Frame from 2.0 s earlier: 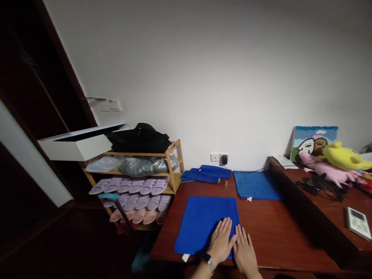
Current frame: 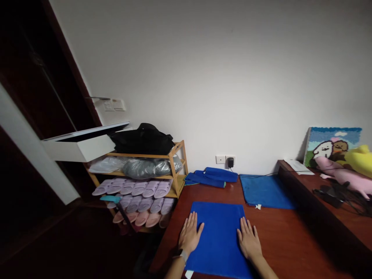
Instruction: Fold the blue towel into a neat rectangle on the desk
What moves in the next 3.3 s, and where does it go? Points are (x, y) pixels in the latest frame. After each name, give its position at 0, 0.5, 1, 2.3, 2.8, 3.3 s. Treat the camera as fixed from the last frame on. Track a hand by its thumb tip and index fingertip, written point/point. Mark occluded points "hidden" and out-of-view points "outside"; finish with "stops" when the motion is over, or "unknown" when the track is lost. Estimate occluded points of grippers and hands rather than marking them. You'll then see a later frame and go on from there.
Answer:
royal blue folded towel: (218, 237) (216, 231) (211, 228) (215, 231) stops
lighter blue folded towel: (266, 191) (266, 191) (266, 191) (266, 191) (265, 191) (272, 207)
left hand: (202, 224)/(196, 213) (201, 225)/(196, 212) (240, 216)/(238, 206) (181, 223)/(180, 217) (182, 223)/(179, 217) (188, 233)/(186, 218)
right hand: (238, 230)/(241, 219) (236, 212)/(239, 204) (236, 215)/(236, 206) (239, 209)/(240, 202) (255, 208)/(257, 200) (259, 232)/(260, 220)

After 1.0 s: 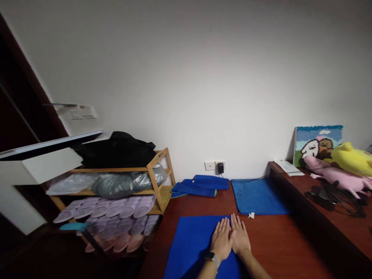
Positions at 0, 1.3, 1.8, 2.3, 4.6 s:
royal blue folded towel: (201, 248) (205, 252) (205, 252) (205, 252) (254, 234)
lighter blue folded towel: (259, 196) (259, 196) (258, 197) (266, 216) outside
left hand: (232, 231)/(230, 218) (164, 248)/(164, 239) (165, 247)/(164, 239) (173, 260)/(171, 240) (209, 192)/(210, 190)
right hand: (229, 229)/(229, 217) (231, 222)/(233, 213) (249, 218)/(250, 208) (254, 247)/(254, 232) (291, 183)/(287, 182)

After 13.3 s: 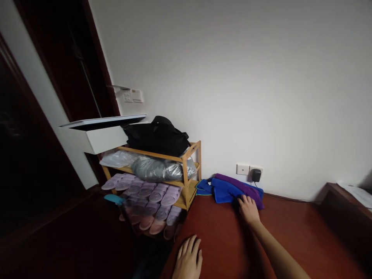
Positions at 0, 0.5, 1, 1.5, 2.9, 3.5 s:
large blue towel: (227, 191) (227, 192) (230, 190) (229, 191) (231, 185) (262, 169)
purple towel: (244, 187) (240, 182) (258, 202) stops
left hand: (197, 252)/(201, 238) (196, 252)/(199, 239) (195, 252)/(199, 239) (195, 254)/(199, 240) (196, 253)/(199, 239) (203, 256)/(200, 236)
right hand: (243, 207)/(237, 199) (244, 196)/(237, 186) (239, 194)/(234, 188) (224, 198)/(220, 191) (236, 146)/(235, 145) (274, 88)/(266, 86)

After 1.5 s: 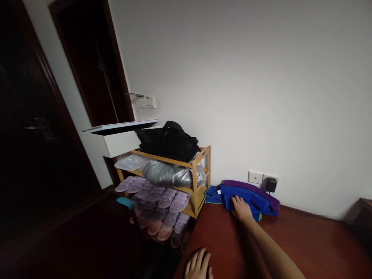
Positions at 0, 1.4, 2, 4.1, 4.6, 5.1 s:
large blue towel: (241, 200) (244, 194) (293, 185) outside (256, 277) (232, 256)
purple towel: (256, 191) (256, 191) (256, 191) (256, 191) (256, 191) (274, 215)
pile of green-edged blue cloths: (214, 195) (214, 195) (214, 195) (214, 195) (214, 195) (238, 200)
left hand: (204, 267)/(209, 252) (205, 267)/(210, 252) (214, 273)/(210, 249) (205, 238)/(204, 241) (205, 229)/(202, 235) (203, 231)/(203, 237)
right hand: (236, 207)/(231, 199) (250, 152)/(248, 150) (308, 87)/(296, 86) outside unknown

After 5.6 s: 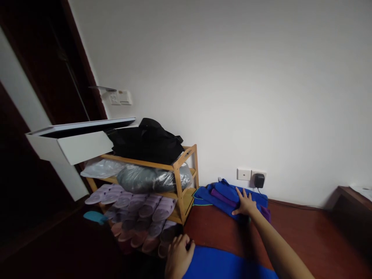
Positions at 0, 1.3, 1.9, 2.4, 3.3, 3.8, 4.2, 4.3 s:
large blue towel: (221, 265) (224, 276) outside outside outside outside outside outside
left hand: (190, 241)/(190, 247) (190, 242)/(190, 247) (192, 239)/(191, 246) (193, 245)/(198, 240) (200, 250)/(201, 234) (199, 248)/(199, 232) stops
right hand: (232, 212)/(236, 188) (232, 209)/(228, 200) outside outside/(341, 277) (256, 272)/(253, 247) outside/(301, 261) outside outside

